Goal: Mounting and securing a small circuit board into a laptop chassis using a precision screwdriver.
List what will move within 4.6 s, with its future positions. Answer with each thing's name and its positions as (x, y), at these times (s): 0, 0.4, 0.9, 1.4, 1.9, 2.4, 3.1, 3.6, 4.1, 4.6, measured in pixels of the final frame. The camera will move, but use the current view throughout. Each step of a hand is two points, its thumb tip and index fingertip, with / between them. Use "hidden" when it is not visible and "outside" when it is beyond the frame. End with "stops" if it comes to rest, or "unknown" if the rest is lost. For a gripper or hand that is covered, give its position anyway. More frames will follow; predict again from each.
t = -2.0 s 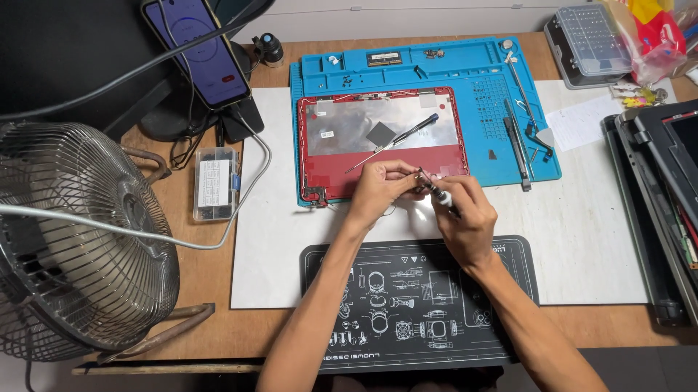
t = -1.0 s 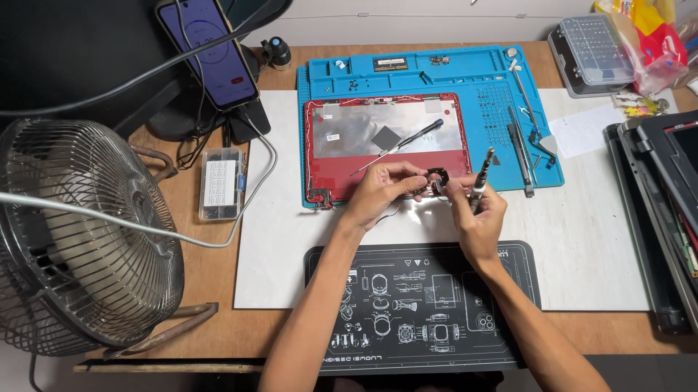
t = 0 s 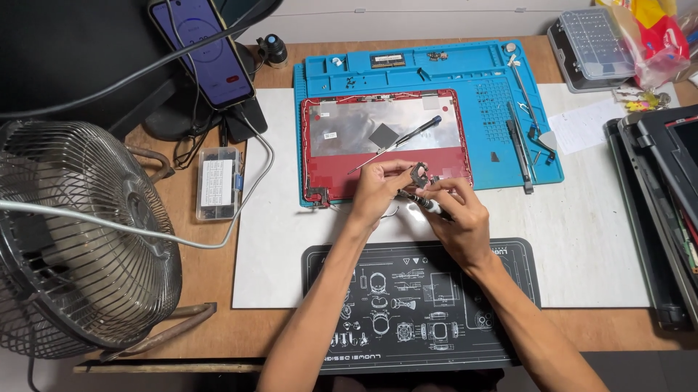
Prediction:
black and silver precision screwdriver: (432, 206) (433, 206) (440, 212) (450, 212) (466, 202) (481, 196) (441, 216) (438, 214) (491, 187) (442, 216)
black metal laptop hinge bracket: (420, 177) (419, 174) (422, 175) (427, 177) (431, 178) (436, 176) (420, 175) (419, 177) (439, 176) (418, 176)
right hand: (419, 199)/(419, 194) (423, 197)/(419, 189) (423, 194)/(431, 182) (430, 191)/(440, 180) (445, 180)/(453, 172) (463, 173)/(467, 169) (421, 195)/(421, 191) (419, 197)/(418, 191) (468, 170)/(460, 174) (417, 198)/(418, 193)

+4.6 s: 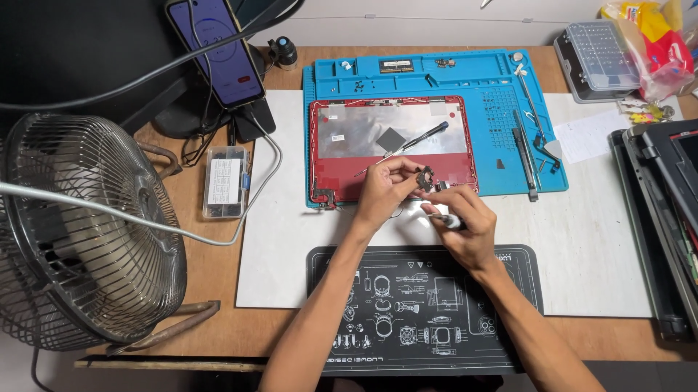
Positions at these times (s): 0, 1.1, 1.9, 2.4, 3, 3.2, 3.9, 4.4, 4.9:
black and silver precision screwdriver: (448, 220) (486, 209) (490, 207) (455, 223) (500, 197) (499, 196) (436, 191) (430, 190) (427, 194)
black metal laptop hinge bracket: (425, 180) (442, 181) (444, 184) (430, 181) (449, 183) (447, 185) (392, 149) (395, 152) (396, 153)
left hand: (427, 176)/(427, 169) (431, 180)/(434, 173) (433, 181)/(437, 178) (430, 178)/(430, 174) (438, 190)/(441, 183) (444, 187)/(444, 178) (387, 144)/(398, 151) (391, 147)/(402, 146) (395, 149)/(403, 148)
right hand: (424, 202)/(425, 197) (462, 183)/(465, 179) (469, 183)/(464, 183) (427, 201)/(433, 195) (474, 177)/(468, 182) (470, 178)/(464, 183) (432, 195)/(437, 188) (429, 200)/(433, 191) (428, 199)/(421, 195)

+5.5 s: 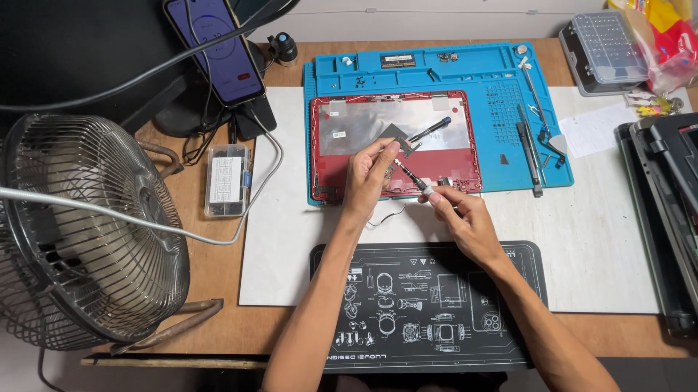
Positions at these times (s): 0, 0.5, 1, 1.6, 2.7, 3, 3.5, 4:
black and silver precision screwdriver: (428, 192) (428, 193) (432, 189) (482, 179) (497, 187) (503, 180) (460, 184) (436, 189)
black metal laptop hinge bracket: (398, 149) (398, 148) (394, 143) (444, 181) (451, 177) (454, 177) (410, 147) (395, 145)
left hand: (396, 144)/(404, 144) (395, 145)/(403, 143) (390, 143)/(398, 145) (445, 179)/(450, 176) (440, 175)/(430, 197) (441, 181)/(446, 171) (413, 152)/(417, 150) (392, 141)/(405, 143)
right hand: (432, 193)/(417, 198) (418, 205)/(427, 193) (431, 197)/(431, 195) (450, 178)/(454, 176) (467, 177)/(468, 171) (468, 174)/(465, 171) (449, 186)/(452, 179) (429, 195)/(432, 186)

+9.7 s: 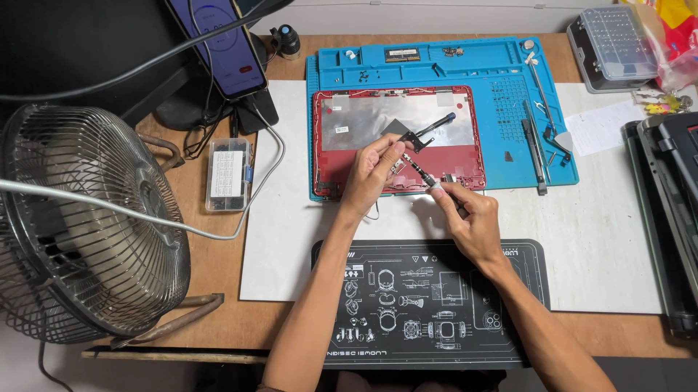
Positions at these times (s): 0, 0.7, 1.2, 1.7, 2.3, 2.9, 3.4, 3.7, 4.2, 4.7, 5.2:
black and silver precision screwdriver: (435, 186) (435, 187) (442, 181) (443, 177) (452, 156) (461, 79) (451, 81) (440, 83) (409, 94) (450, 79) (471, 78)
black metal laptop hinge bracket: (410, 144) (407, 144) (394, 137) (398, 104) (404, 88) (421, 91) (422, 91) (419, 91) (398, 104) (415, 93) (431, 96)
left hand: (402, 144)/(415, 148) (401, 143)/(413, 147) (387, 135)/(400, 137) (392, 108)/(403, 106) (400, 96)/(409, 85) (417, 100)/(422, 97) (417, 102)/(422, 104) (417, 97)/(421, 104) (399, 90)/(406, 93) (417, 96)/(427, 100) (429, 104)/(435, 106)
right hand: (435, 190)/(429, 191) (431, 191)/(430, 189) (442, 187)/(437, 185) (440, 184)/(440, 176) (451, 157)/(444, 155) (433, 96)/(439, 88) (437, 99)/(442, 94) (431, 98)/(441, 93) (411, 101)/(415, 95) (424, 98)/(432, 96) (442, 95)/(451, 96)

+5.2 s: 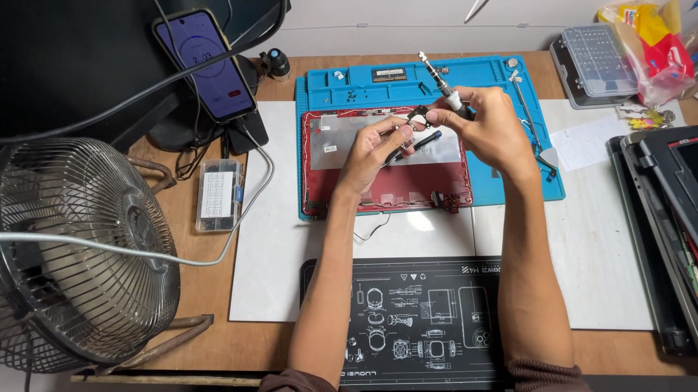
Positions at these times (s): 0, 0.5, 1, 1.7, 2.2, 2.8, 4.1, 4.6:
black and silver precision screwdriver: (454, 100) (447, 105) (438, 132) (434, 134) (430, 131) (419, 132) (444, 100) (434, 105)
black metal laptop hinge bracket: (416, 118) (408, 117) (377, 105) (385, 109) (382, 107) (376, 110) (405, 123) (402, 114)
left hand: (413, 126)/(420, 128) (405, 121)/(411, 123) (368, 108)/(380, 105) (378, 113)/(391, 113) (377, 108)/(386, 112) (370, 110)/(383, 115) (405, 124)/(408, 134) (406, 122)/(407, 133)
right hand: (426, 116)/(435, 118) (421, 122)/(429, 112) (439, 146)/(428, 127) (431, 147)/(421, 126) (426, 141)/(422, 129) (414, 133)/(408, 136) (414, 118)/(422, 97) (420, 112)/(425, 101)

